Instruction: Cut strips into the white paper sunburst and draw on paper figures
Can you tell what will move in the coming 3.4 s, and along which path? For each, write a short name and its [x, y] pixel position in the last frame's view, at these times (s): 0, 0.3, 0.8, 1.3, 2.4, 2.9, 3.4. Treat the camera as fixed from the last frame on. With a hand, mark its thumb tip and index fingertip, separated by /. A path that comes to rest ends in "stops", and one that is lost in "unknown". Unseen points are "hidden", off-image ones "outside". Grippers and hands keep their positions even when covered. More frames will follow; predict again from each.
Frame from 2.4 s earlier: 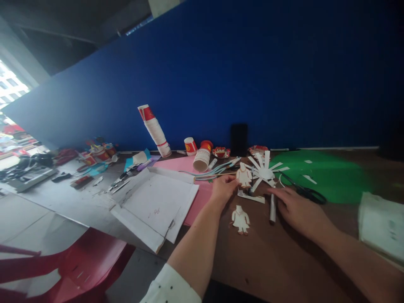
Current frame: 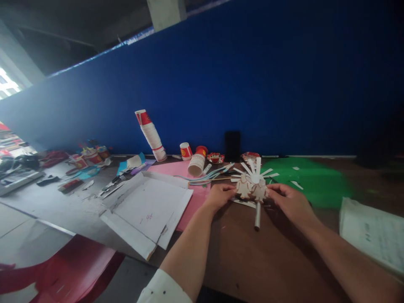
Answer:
white paper figure: [244, 188] [245, 188] [245, 189] [246, 189] [237, 183] stops
white paper figure: [259, 191] [260, 192] [260, 192] [260, 192] [278, 208] stops
right hand: [267, 188]/[266, 190] [267, 189]/[264, 188] [267, 189]/[264, 188] [267, 189]/[264, 188] [276, 183]/[275, 188] [257, 179]/[263, 180] [265, 167]/[266, 169]

